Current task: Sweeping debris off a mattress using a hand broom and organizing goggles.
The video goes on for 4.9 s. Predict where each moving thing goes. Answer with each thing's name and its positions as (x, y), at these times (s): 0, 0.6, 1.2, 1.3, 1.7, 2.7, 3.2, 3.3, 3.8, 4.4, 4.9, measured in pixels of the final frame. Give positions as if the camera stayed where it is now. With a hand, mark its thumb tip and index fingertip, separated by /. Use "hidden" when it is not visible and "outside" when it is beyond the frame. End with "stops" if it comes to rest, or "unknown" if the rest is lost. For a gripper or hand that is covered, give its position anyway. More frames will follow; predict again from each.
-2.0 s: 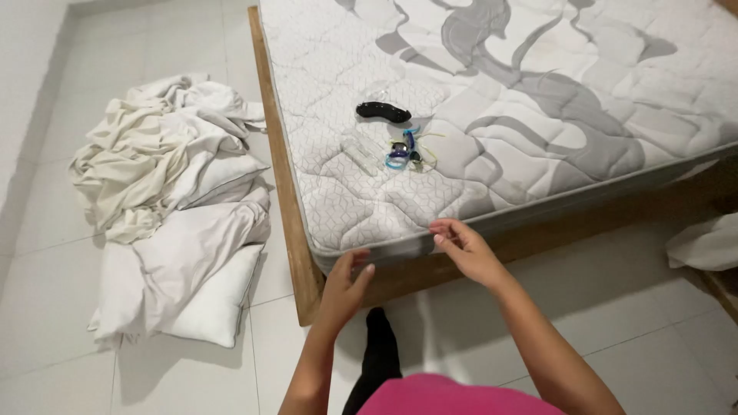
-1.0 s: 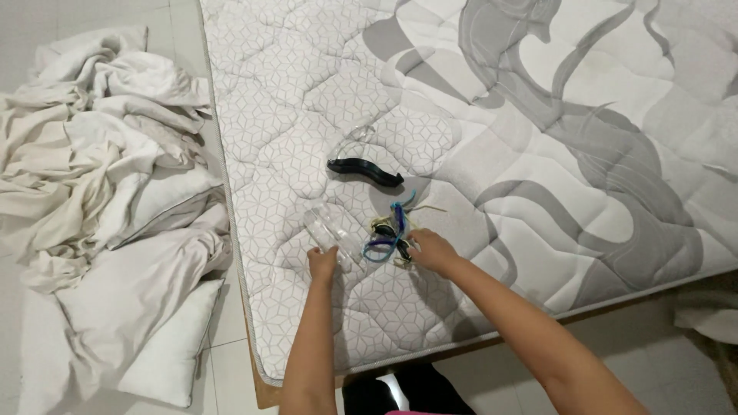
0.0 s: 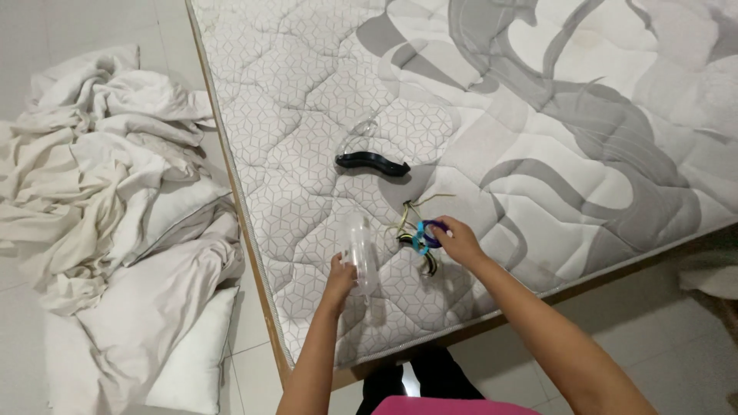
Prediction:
clear plastic goggle case: (360, 254) (421, 283) (494, 358) (492, 350) (484, 336) (493, 346) (489, 340) (489, 342) (494, 362) (502, 371) (518, 403)
blue and purple swim goggles: (428, 235) (513, 291) (506, 322) (514, 314) (522, 314) (561, 309) (507, 312) (504, 309) (500, 312) (504, 328) (506, 330)
left hand: (353, 266)/(346, 253) (400, 259)/(394, 236) (458, 287)/(449, 249) (448, 289)/(447, 253) (448, 298)/(454, 257) (453, 292)/(453, 259) (453, 301)/(450, 265) (454, 302)/(450, 267) (460, 312)/(455, 282) (469, 327)/(464, 289) (465, 332)/(463, 290)
right hand: (431, 228)/(432, 227) (534, 222)/(506, 237) (515, 244)/(478, 239) (520, 241)/(491, 235) (529, 245)/(515, 218) (554, 253)/(542, 215) (510, 249)/(499, 225) (505, 250)/(495, 224) (483, 256)/(491, 230) (479, 263)/(498, 242) (505, 268)/(509, 251)

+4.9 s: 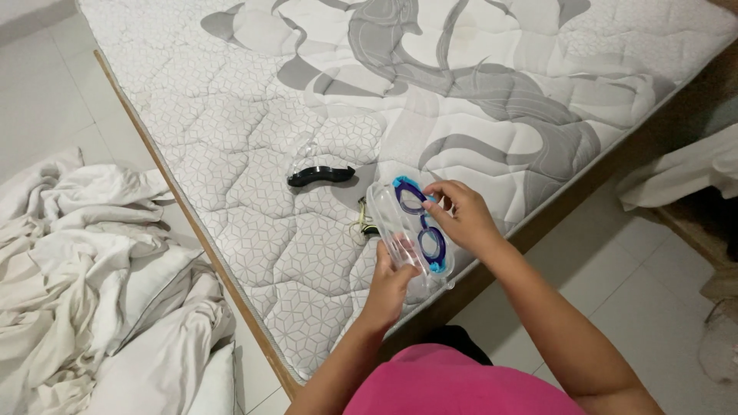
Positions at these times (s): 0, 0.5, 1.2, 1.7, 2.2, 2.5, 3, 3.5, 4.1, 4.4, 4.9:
clear plastic goggle case: (408, 229) (416, 233) (420, 233) (424, 234) (427, 227) (431, 229) (430, 240) (423, 241) (373, 242) (336, 271) (324, 286)
blue and purple swim goggles: (421, 225) (430, 229) (436, 230) (443, 232) (441, 226) (441, 228) (430, 240) (423, 241) (373, 242) (336, 271) (324, 286)
left hand: (415, 268)/(405, 237) (424, 276)/(415, 244) (416, 269)/(407, 239) (420, 268)/(411, 237) (397, 243)/(408, 218) (413, 239)/(407, 212) (420, 225)/(398, 205) (407, 224)/(399, 209) (377, 234)/(362, 223) (347, 269)/(317, 262) (328, 246)/(307, 243)
right hand: (428, 205)/(427, 191) (420, 213)/(428, 197) (427, 214)/(425, 207) (429, 214)/(430, 193) (442, 200)/(430, 200) (436, 203)/(428, 199) (436, 210)/(431, 196) (418, 225)/(423, 198) (425, 208)/(412, 202) (418, 234)/(415, 227) (397, 275)/(399, 252)

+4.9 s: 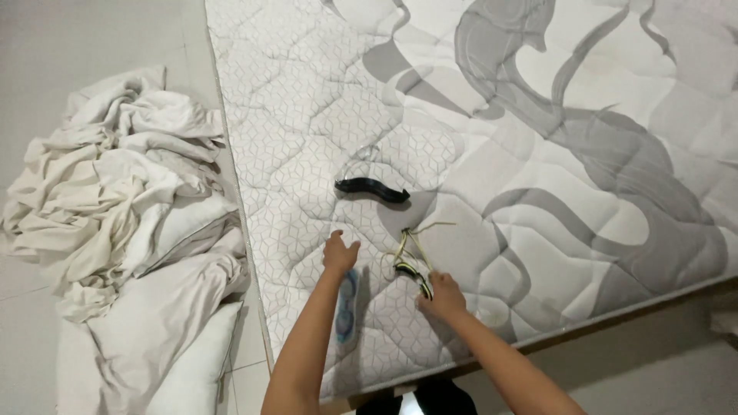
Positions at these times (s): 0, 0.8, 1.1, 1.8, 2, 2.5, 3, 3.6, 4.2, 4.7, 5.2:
black and yellow swim goggles: (414, 274) (433, 205) (443, 199) (514, 311) outside outside outside outside hidden outside hidden
black and clear goggle case: (371, 187) (351, 184) (365, 192) (388, 360) (374, 389) (386, 297) (377, 254) (391, 266) (392, 286) (407, 284) (435, 298)
left hand: (359, 242)/(339, 230) (360, 194)/(356, 198) (370, 214)/(371, 211) (363, 283)/(393, 266) (358, 273)/(379, 271) (335, 207)/(381, 217) (370, 231)/(403, 225) (382, 241)/(408, 236) (383, 246)/(421, 240) (390, 243)/(431, 245) (399, 245)/(425, 241)
right hand: (420, 299)/(431, 275) (454, 268)/(447, 258) (464, 260)/(459, 247) (516, 203)/(515, 204) (515, 224)/(511, 225) (507, 264)/(505, 261) (450, 294)/(450, 283) (486, 279)/(512, 243) (438, 288)/(444, 249) (441, 275)/(452, 248) (440, 275)/(446, 263)

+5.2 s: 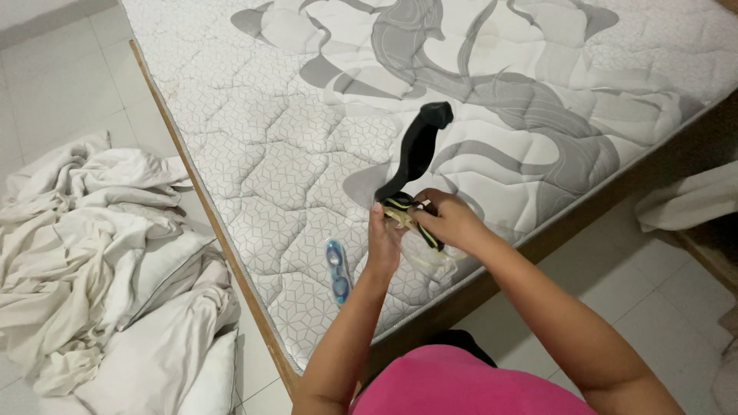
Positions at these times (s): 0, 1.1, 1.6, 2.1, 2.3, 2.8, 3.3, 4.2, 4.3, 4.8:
black and yellow swim goggles: (413, 220) (404, 228) (419, 233) (422, 232) (417, 235) (404, 222) (422, 238) (412, 258) (411, 262) (421, 250)
black and clear goggle case: (407, 175) (388, 181) (401, 171) (405, 171) (400, 168) (400, 168) (419, 174) (413, 227) (413, 229) (420, 221)
left hand: (376, 204)/(397, 198) (366, 199)/(398, 200) (377, 201)/(407, 204) (381, 201)/(409, 196) (377, 200)/(406, 196) (376, 198)/(403, 196) (386, 198)/(413, 196) (390, 195)/(425, 197) (388, 192)/(422, 198) (383, 191)/(417, 195)
right hand: (415, 211)/(417, 204) (421, 265)/(419, 255) (417, 215)/(427, 197) (411, 208)/(421, 198) (408, 220)/(414, 212) (405, 231)/(411, 216) (414, 213)/(426, 189) (441, 200)/(430, 184) (434, 216)/(422, 204) (435, 231)/(436, 213)

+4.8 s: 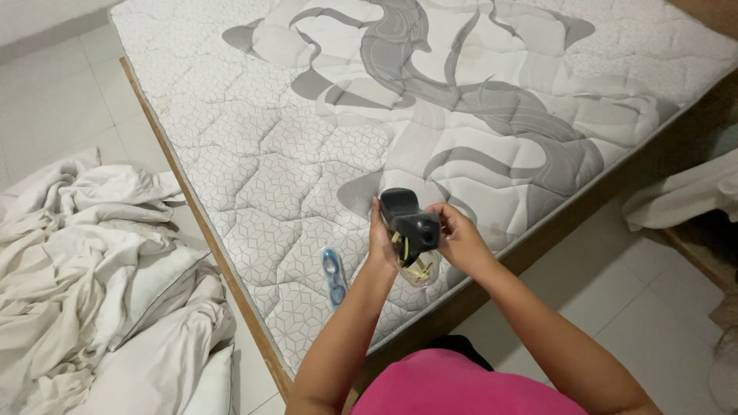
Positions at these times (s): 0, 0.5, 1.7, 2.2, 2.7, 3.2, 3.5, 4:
black and yellow swim goggles: (412, 256) (415, 261) (429, 227) (445, 240) (446, 243) (448, 233) (445, 237) (436, 236)
black and clear goggle case: (411, 228) (418, 232) (433, 218) (444, 235) (441, 238) (435, 230) (439, 233) (433, 231)
left hand: (373, 199)/(407, 203) (374, 199)/(409, 198) (377, 200)/(408, 202) (426, 223)/(451, 222) (428, 227)/(431, 207) (437, 233)/(428, 204) (422, 224)/(435, 211) (441, 234)/(429, 205)
right hand: (425, 237)/(425, 220) (423, 233)/(425, 205) (435, 258)/(452, 201) (457, 192)/(445, 187) (433, 225)/(454, 176) (441, 220)/(463, 174) (429, 225)/(452, 177) (450, 225)/(449, 191)

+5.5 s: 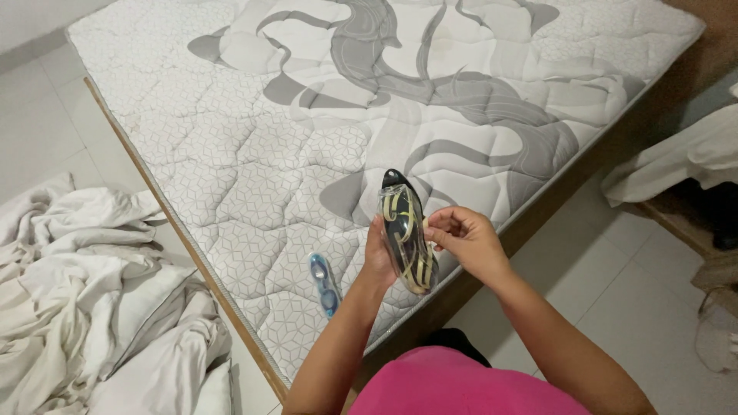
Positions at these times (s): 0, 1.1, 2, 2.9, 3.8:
black and yellow swim goggles: (407, 240) (403, 234) (416, 245) (425, 259) (432, 234)
black and clear goggle case: (406, 232) (401, 227) (417, 239) (425, 258) (430, 228)
left hand: (372, 215)/(415, 216) (365, 214)/(404, 209) (380, 216)/(420, 214) (410, 229)/(438, 224) (440, 242)/(419, 217)
right hand: (431, 231)/(433, 221) (424, 218)/(423, 214) (424, 222)/(425, 217) (440, 204)/(422, 207) (431, 201)/(430, 195)

